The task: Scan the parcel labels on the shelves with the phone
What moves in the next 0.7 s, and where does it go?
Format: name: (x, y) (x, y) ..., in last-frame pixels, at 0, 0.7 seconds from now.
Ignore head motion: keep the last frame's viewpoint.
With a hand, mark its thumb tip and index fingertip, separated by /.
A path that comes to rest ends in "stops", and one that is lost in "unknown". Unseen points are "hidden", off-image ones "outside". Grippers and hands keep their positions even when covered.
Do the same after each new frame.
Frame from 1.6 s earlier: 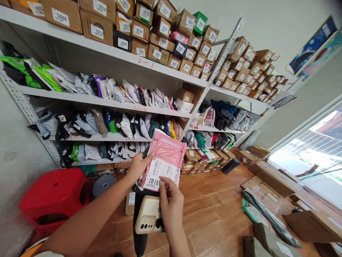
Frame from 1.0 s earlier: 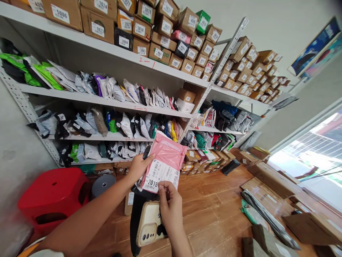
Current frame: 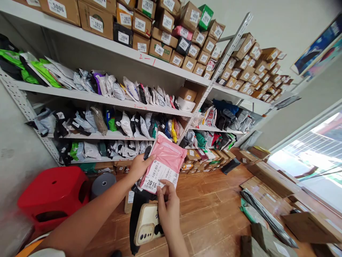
smartphone in a cream case: (149, 223) (143, 228)
right hand: (160, 187)/(157, 185) (155, 191)/(150, 194)

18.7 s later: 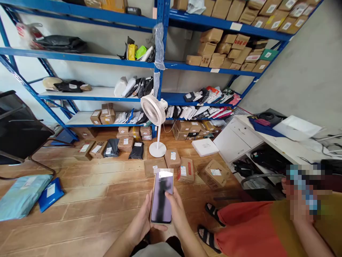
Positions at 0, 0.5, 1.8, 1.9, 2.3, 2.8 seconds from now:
smartphone in a cream case: (162, 196) (160, 192) (158, 183) (158, 182) (156, 179) (155, 170)
left hand: (150, 192)/(159, 186) (147, 186)/(156, 180) (145, 179)/(155, 174) (144, 178)/(155, 174) (144, 174)/(152, 171) (145, 165)/(152, 166)
right hand: (166, 189)/(164, 184) (159, 191)/(162, 181) (159, 201)/(157, 178) (161, 197)/(162, 175) (156, 177)/(158, 174) (161, 160)/(158, 169)

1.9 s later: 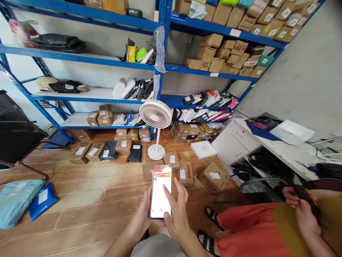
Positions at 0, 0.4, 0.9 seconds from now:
smartphone in a cream case: (161, 193) (159, 189) (158, 178)
left hand: (147, 189)/(157, 182) (147, 184)/(153, 179) (147, 174)/(154, 173)
right hand: (165, 211)/(166, 185) (159, 188)/(160, 183) (164, 168)/(161, 178)

